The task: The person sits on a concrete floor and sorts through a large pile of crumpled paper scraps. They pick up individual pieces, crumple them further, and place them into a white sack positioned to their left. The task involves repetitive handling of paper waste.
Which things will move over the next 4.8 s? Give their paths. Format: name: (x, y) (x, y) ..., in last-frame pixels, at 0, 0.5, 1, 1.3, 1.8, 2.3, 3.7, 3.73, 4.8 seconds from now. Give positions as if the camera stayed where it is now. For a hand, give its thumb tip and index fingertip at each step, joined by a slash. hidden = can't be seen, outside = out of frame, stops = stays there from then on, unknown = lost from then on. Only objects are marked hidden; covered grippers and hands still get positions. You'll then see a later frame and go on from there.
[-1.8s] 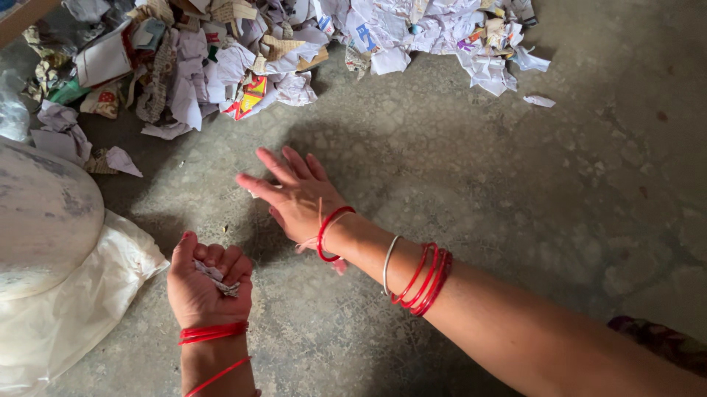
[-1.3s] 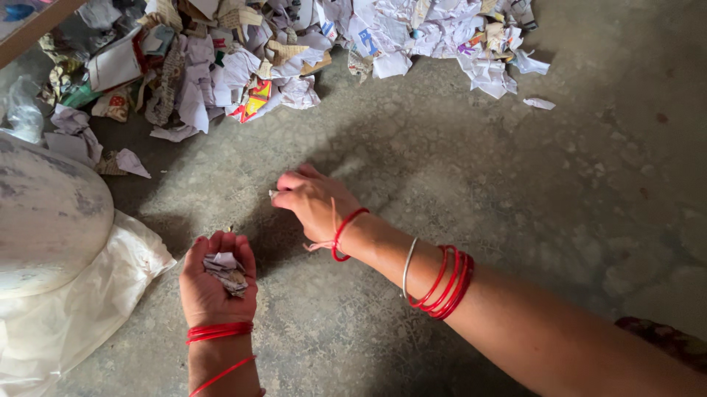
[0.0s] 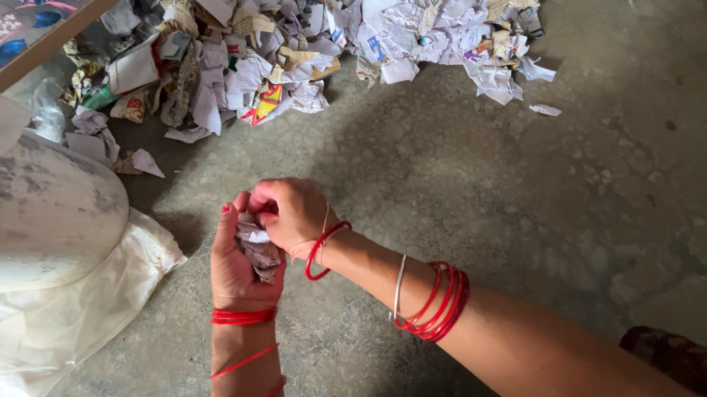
small wad of crumpled paper scraps: (257, 247) (216, 246) (151, 254) (93, 261) outside outside outside stops
left hand: (225, 207)/(245, 196) (179, 213)/(199, 227) (87, 196)/(109, 234) outside/(24, 238) outside outside outside outside outside
right hand: (262, 212)/(254, 205) (243, 196)/(227, 194) (201, 202)/(177, 197) (150, 215)/(113, 205) outside outside outside outside outside

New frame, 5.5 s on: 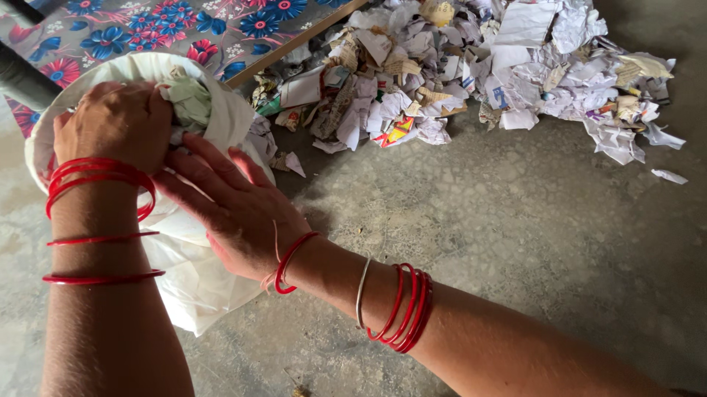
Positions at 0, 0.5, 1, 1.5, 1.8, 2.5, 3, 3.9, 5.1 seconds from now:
left hand: (158, 88)/(159, 97) (149, 87)/(122, 59) (106, 82)/(91, 53) (239, 151)/(207, 110) (327, 201)/(305, 167) (327, 210)/(307, 189) (321, 220)/(319, 202) (315, 226)/(318, 218) (159, 176)/(157, 161)
right hand: (214, 216)/(155, 169) (217, 216)/(155, 166) (217, 214)/(157, 166) (319, 208)/(309, 149) (369, 231)/(376, 174) (369, 230)/(380, 185) (369, 231)/(381, 187) (370, 231)/(381, 187) (243, 221)/(196, 152)

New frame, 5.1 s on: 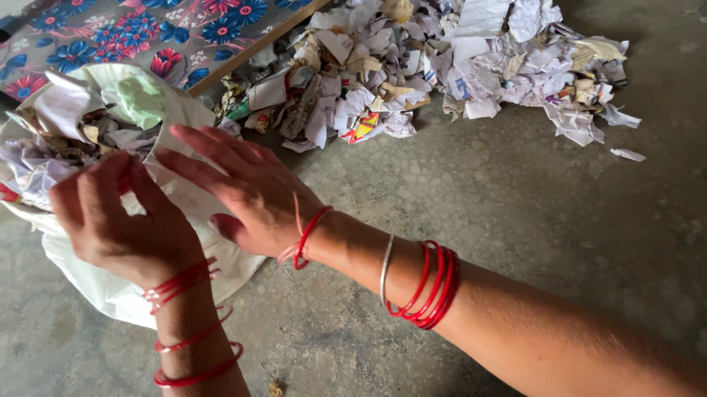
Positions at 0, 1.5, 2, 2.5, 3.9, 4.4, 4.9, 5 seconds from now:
left hand: (130, 179)/(126, 164) (150, 176)/(118, 164) (155, 169)/(113, 152) (235, 178)/(197, 161) (379, 166)/(350, 141) (373, 158)/(346, 139) stops
right hand: (217, 218)/(161, 152) (220, 224)/(179, 171) (225, 226)/(185, 173) (267, 211)/(241, 166) (392, 224)/(396, 178) (392, 221)/(398, 178) (395, 210)/(409, 158) (412, 194)/(432, 148)

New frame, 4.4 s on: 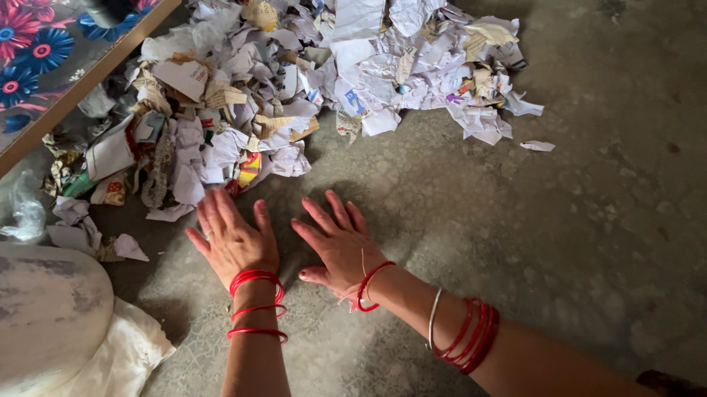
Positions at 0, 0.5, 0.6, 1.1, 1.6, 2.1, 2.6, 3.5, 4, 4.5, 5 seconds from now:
handful of white and yellowish paper scraps: (486, 104) (486, 104) (486, 104) (486, 104) (499, 101) (503, 96) (497, 98) (396, 196) (310, 230) (292, 247) (301, 247)
narrow white paper scrap: (538, 146) (538, 146) (538, 146) (539, 143) (541, 141) hidden hidden (522, 150) stops
left hand: (260, 203)/(217, 186) (264, 202)/(222, 184) (264, 201)/(221, 184) (292, 204)/(247, 179) (346, 215)/(303, 190) (347, 216)/(305, 193) (346, 219)/(302, 194) (319, 217)/(279, 195) (317, 233)/(290, 209) (277, 260)/(261, 243) (281, 258)/(249, 240)
right hand: (302, 278)/(296, 222) (299, 271)/(302, 200) (313, 252)/(325, 185) (515, 113)/(571, 87) (457, 138)/(494, 87) (462, 129)/(500, 73) (460, 138)/(494, 98) (386, 230)/(400, 188) (322, 275)/(316, 227) (335, 267)/(306, 232) (331, 274)/(322, 209)

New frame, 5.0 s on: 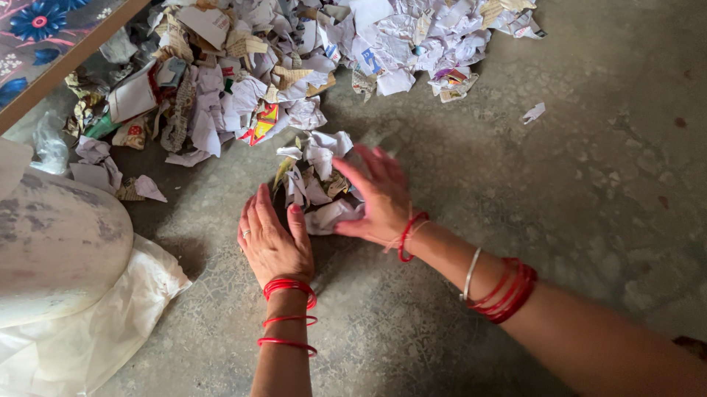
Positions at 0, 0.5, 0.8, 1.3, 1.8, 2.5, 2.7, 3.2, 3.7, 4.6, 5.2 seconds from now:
handful of white and yellowish paper scraps: (318, 187) (299, 198) (301, 201) (295, 207) (290, 206) (265, 204) (265, 207) (262, 211) (260, 206) (260, 202) (241, 196)
crumpled white paper piece: hidden hidden hidden hidden hidden hidden hidden hidden hidden (298, 250) (327, 229)
left hand: (294, 206)/(263, 187) (298, 209)/(275, 192) (289, 208)/(273, 196) (269, 211)/(256, 201) (269, 210)/(258, 204) (227, 209)/(229, 208) (233, 215)/(230, 212) (239, 222)/(235, 216) (239, 222)/(235, 216) (233, 222)/(232, 207) (204, 187)/(230, 178)
right hand: (339, 228)/(335, 162) (329, 225)/(314, 198) (333, 209)/(315, 196) (324, 247)/(309, 173) (316, 238)/(300, 193) (305, 237)/(295, 201) (304, 236)/(285, 196) (301, 234)/(287, 212) (293, 214)/(284, 200) (277, 185)/(268, 172) (251, 194)/(244, 181)

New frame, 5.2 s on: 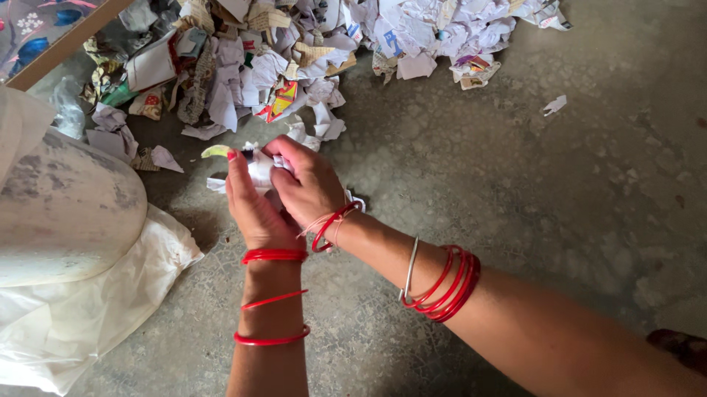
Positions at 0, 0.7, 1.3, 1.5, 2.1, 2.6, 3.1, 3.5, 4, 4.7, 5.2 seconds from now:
handful of white and yellowish paper scraps: (263, 169) (266, 165) (253, 171) (250, 162) (220, 164) (128, 150) outside outside outside hidden hidden
left hand: (228, 156)/(253, 151) (240, 145)/(260, 146) (200, 152)/(240, 164) (196, 149)/(239, 154) (187, 154)/(245, 138) (89, 157)/(149, 146) outside unknown
right hand: (273, 167)/(266, 154) (255, 149)/(257, 121) (223, 159)/(229, 170) (224, 140)/(237, 167) (202, 122)/(230, 146) (84, 159)/(95, 162) outside outside outside outside outside

